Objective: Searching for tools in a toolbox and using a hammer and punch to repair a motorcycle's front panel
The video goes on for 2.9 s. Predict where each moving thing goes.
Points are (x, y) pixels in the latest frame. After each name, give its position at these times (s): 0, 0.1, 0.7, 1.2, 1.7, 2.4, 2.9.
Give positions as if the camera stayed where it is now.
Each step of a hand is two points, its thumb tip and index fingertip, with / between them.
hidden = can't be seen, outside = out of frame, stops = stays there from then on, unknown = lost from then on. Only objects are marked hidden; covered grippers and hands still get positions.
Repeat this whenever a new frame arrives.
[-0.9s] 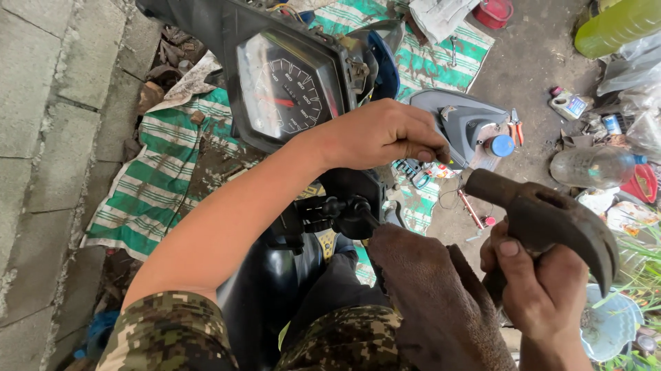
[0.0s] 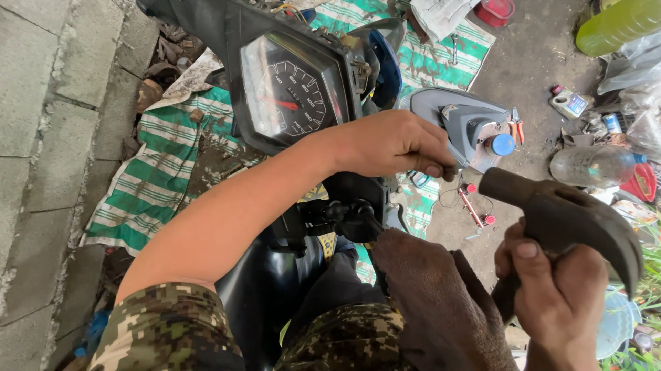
claw hammer: (560, 222) (564, 222) (529, 224) (530, 222) (529, 212) (533, 216) (534, 215)
thin metal punch with yellow marks: (444, 165) (445, 154) (434, 155) (435, 161) stops
left hand: (440, 174)/(457, 176) (445, 167)/(460, 169) (438, 176)/(458, 162) (438, 186)/(458, 172) (440, 188)/(459, 174) (440, 186)/(458, 171) (436, 187)/(451, 173)
right hand: (521, 238)/(518, 228) (527, 237)/(518, 240) (500, 243)/(491, 249) (499, 238)/(487, 257) (498, 227)/(486, 243) (501, 233)/(487, 244) (501, 231)/(487, 239)

